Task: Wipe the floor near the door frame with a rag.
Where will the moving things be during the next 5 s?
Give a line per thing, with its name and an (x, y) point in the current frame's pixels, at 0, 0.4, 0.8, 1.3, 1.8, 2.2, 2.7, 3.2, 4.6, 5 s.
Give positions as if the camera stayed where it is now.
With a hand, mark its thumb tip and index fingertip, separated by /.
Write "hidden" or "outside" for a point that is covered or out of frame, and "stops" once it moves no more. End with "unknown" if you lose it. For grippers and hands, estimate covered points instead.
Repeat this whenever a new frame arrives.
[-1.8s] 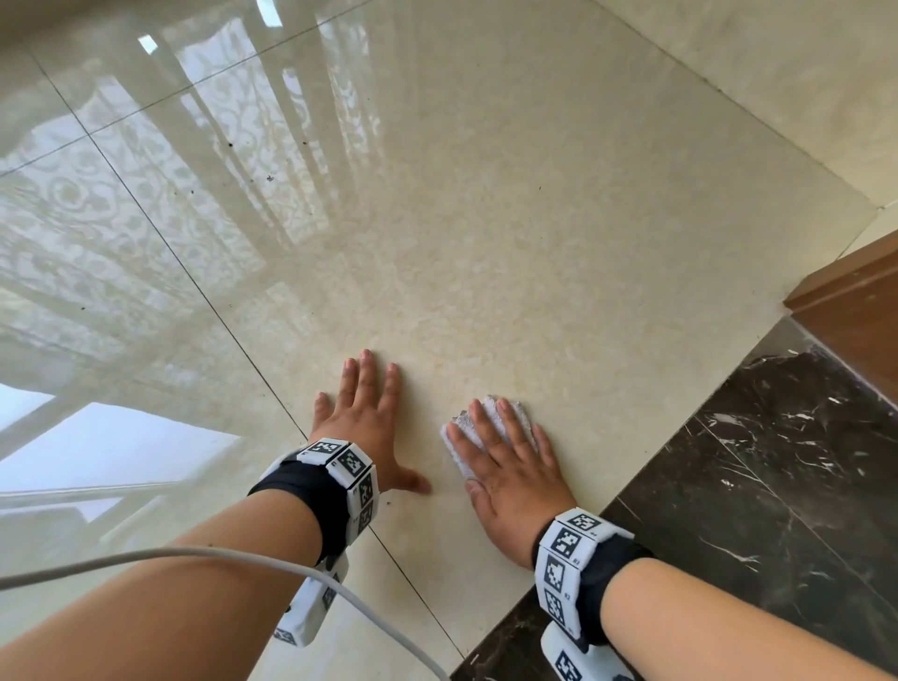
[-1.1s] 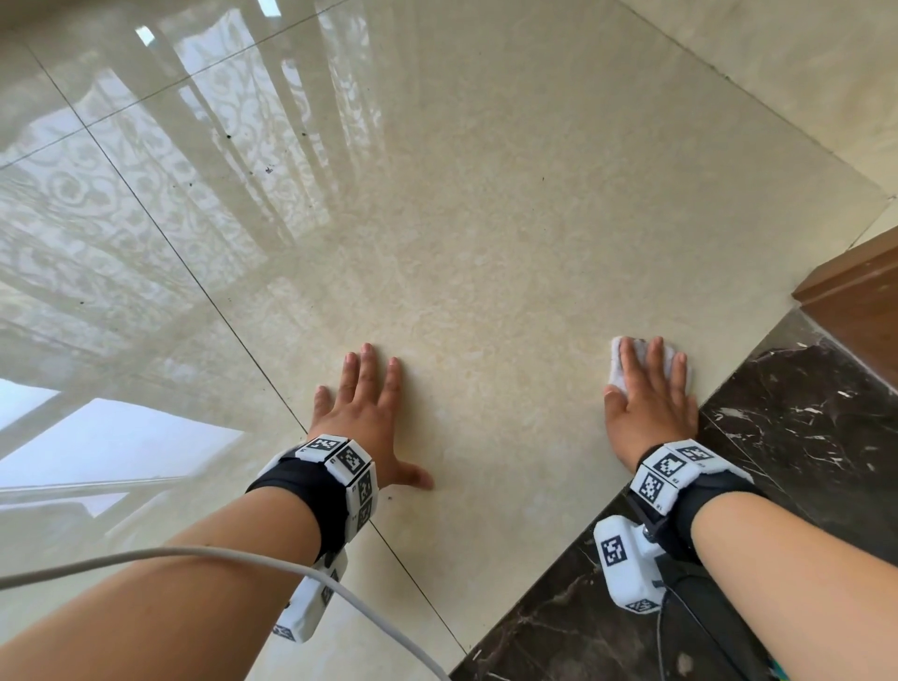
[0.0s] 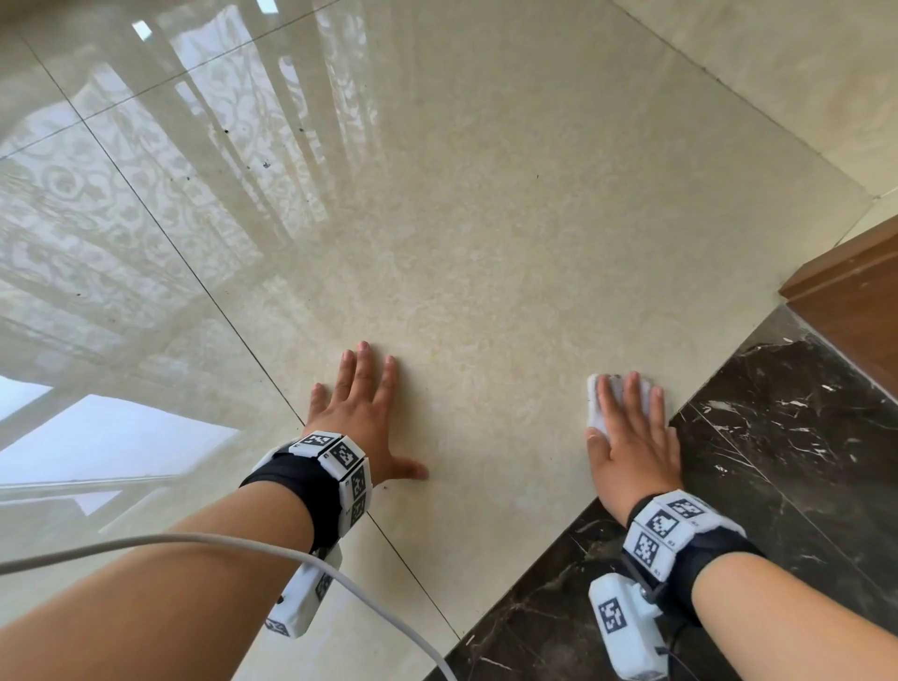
small white folded rag: (624, 406) (573, 421) (453, 453) (493, 393) (416, 395) (370, 378) (454, 281) (354, 304) (338, 303) (358, 295)
left hand: (429, 472)/(386, 350) (406, 471)/(357, 356) (404, 471)/(355, 358) (391, 465)/(345, 349) (361, 446)/(310, 332) (333, 406)/(284, 295) (338, 374)/(300, 260) (331, 348)/(295, 239) (312, 357)/(247, 273) (309, 376)/(239, 293)
right hand: (591, 428)/(602, 369) (534, 448)/(546, 389) (437, 496)/(414, 437) (470, 422)/(463, 363) (395, 433)/(372, 376) (358, 410)/(328, 364) (425, 308)/(431, 255) (337, 340)/(316, 290) (324, 335)/(302, 294) (355, 322)/(334, 278)

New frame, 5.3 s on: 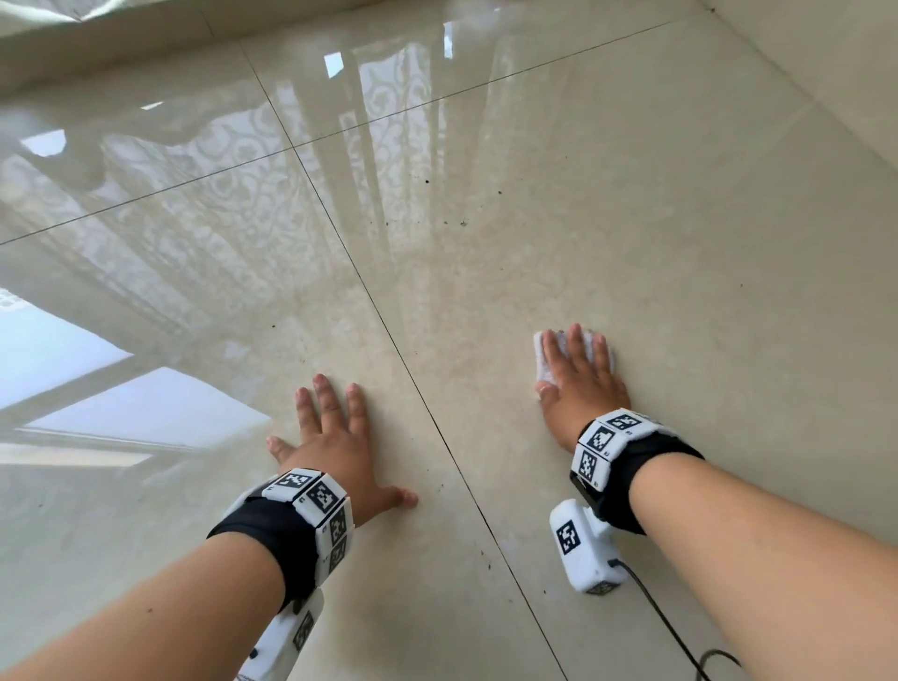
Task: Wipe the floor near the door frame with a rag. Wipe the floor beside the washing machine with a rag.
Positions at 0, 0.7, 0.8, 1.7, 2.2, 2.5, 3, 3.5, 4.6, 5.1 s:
small white folded rag: (572, 358) (424, 398) (428, 393) (495, 320) (464, 327) (567, 284) (461, 306) (423, 308) (471, 299) (461, 278)
left hand: (419, 499)/(348, 384) (408, 499)/(343, 379) (405, 499)/(341, 379) (424, 505)/(357, 378) (408, 523)/(346, 382) (392, 531)/(331, 383) (381, 565)/(332, 397) (382, 523)/(327, 374) (444, 378)/(416, 275) (419, 349)/(414, 257)
right hand: (544, 380)/(549, 330) (413, 431)/(389, 380) (418, 426)/(392, 374) (469, 346)/(460, 295) (441, 355)/(429, 300) (528, 306)/(547, 256) (431, 333)/(430, 273) (416, 336)/(411, 276) (457, 334)/(445, 288) (452, 310)/(433, 268)

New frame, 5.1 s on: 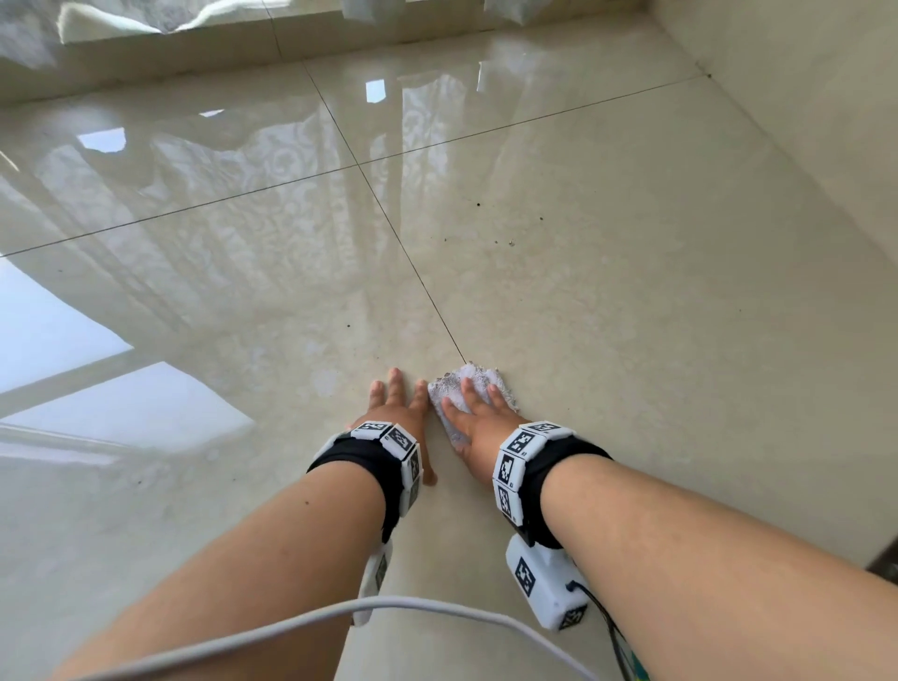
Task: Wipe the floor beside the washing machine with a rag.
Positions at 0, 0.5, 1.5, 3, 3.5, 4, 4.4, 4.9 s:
small white folded rag: (471, 400) (462, 406) (472, 389) (409, 388) (572, 341) (523, 325) (398, 384) (549, 343)
left hand: (429, 480)/(421, 376) (429, 515)/(412, 406) (390, 491)/(334, 379) (405, 517)/(350, 397) (421, 534)/(365, 407) (429, 530)/(380, 400) (415, 534)/(366, 408) (403, 517)/(352, 397)
right hand: (463, 436)/(441, 389) (451, 440)/(435, 395) (454, 411)/(448, 374) (399, 418)/(384, 370) (551, 358)/(556, 316) (498, 343)/(491, 303) (389, 412)/(365, 370) (531, 362)/(530, 322)

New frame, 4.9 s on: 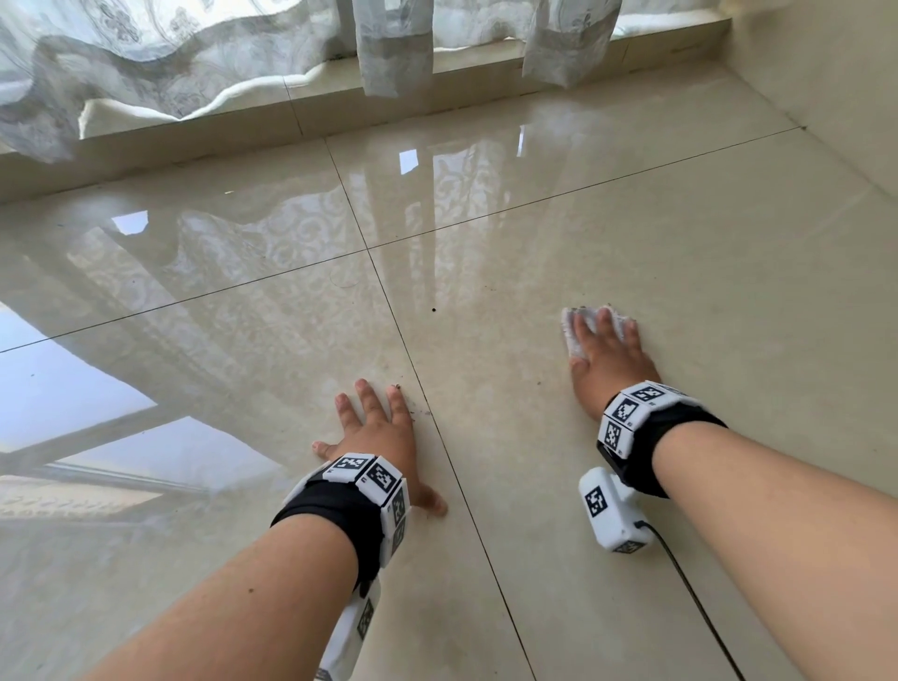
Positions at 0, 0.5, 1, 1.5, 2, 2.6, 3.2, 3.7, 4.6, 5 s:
small white folded rag: (598, 333) (468, 366) (458, 368) (576, 323) (437, 363) (630, 308) (530, 313) (464, 356) (438, 439) (413, 445)
left hand: (441, 509)/(389, 384) (427, 490)/(379, 372) (422, 496)/(366, 379) (434, 490)/(378, 371) (450, 509)/(397, 385) (481, 522)/(427, 384) (489, 529)/(436, 388) (491, 539)/(436, 396) (405, 584)/(338, 441) (376, 599)/(303, 456)
right hand: (578, 353)/(577, 310) (445, 395)/(435, 343) (443, 394)/(431, 344) (542, 343)/(549, 299) (426, 398)/(404, 346) (602, 327)/(610, 286) (514, 337)/(503, 291) (461, 387)/(436, 342) (428, 476)/(402, 417) (402, 481)/(379, 422)

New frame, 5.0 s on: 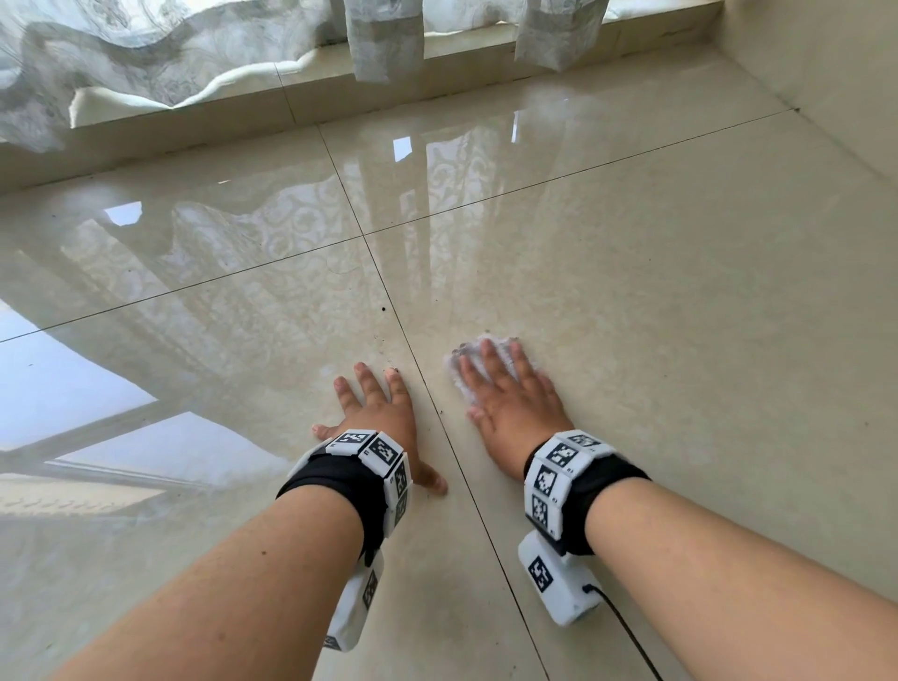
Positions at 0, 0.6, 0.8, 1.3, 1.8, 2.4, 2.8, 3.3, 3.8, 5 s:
small white folded rag: (490, 369) (458, 369) (412, 393) (416, 376) (457, 357) (383, 427) (486, 377) (452, 352) (400, 381) (394, 386)
left hand: (439, 489)/(388, 368) (412, 483)/(355, 363) (395, 456)/(347, 361) (406, 435)/(353, 361) (383, 440)/(317, 368) (369, 496)/(297, 404) (370, 499)/(300, 407) (387, 494)/(323, 394) (382, 494)/(318, 395) (354, 492)/(280, 400)
right hand: (475, 398)/(463, 345) (438, 400)/(426, 345) (394, 435)/(373, 380) (400, 405)/(384, 359) (433, 384)/(428, 336) (380, 459)/(353, 410) (465, 401)/(465, 354) (428, 379)/(419, 334) (391, 410)/(372, 361) (386, 413)/(365, 369)

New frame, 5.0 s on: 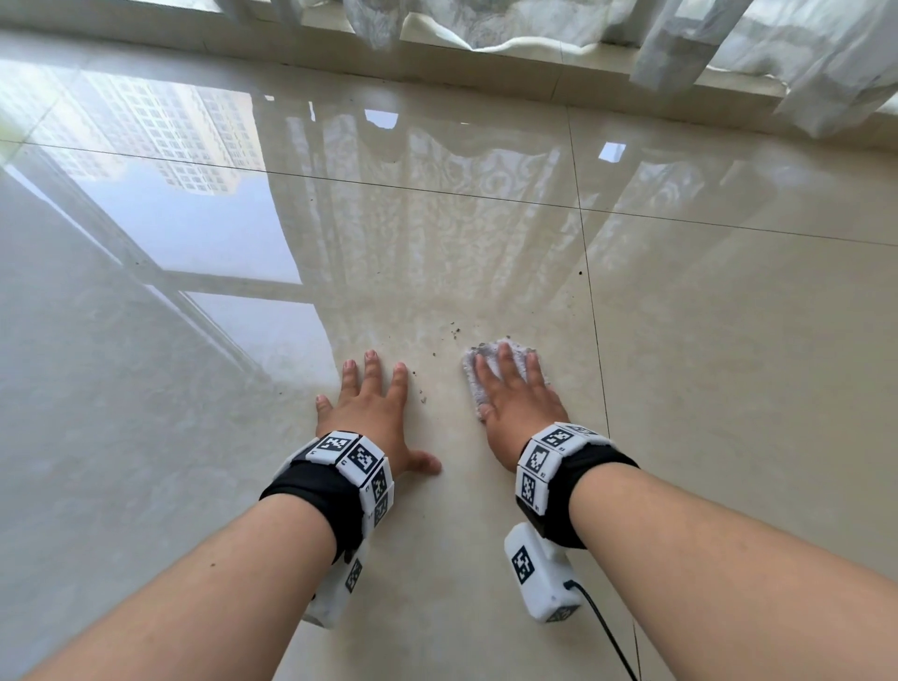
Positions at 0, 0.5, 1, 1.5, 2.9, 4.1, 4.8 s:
small white folded rag: (504, 375) (587, 366) (462, 383) (626, 341) (663, 295) (603, 291) (396, 381)
left hand: (442, 462)/(396, 354) (453, 463)/(408, 357) (449, 449)/(403, 353) (473, 454)/(421, 346) (472, 475)/(416, 358) (433, 533)/(363, 404) (409, 541)/(340, 414)
right hand: (489, 398)/(480, 350) (559, 383)/(565, 338) (437, 413)/(429, 362) (612, 355)/(617, 311) (645, 305)/(643, 271) (596, 306)/(584, 259) (394, 414)/(356, 369)

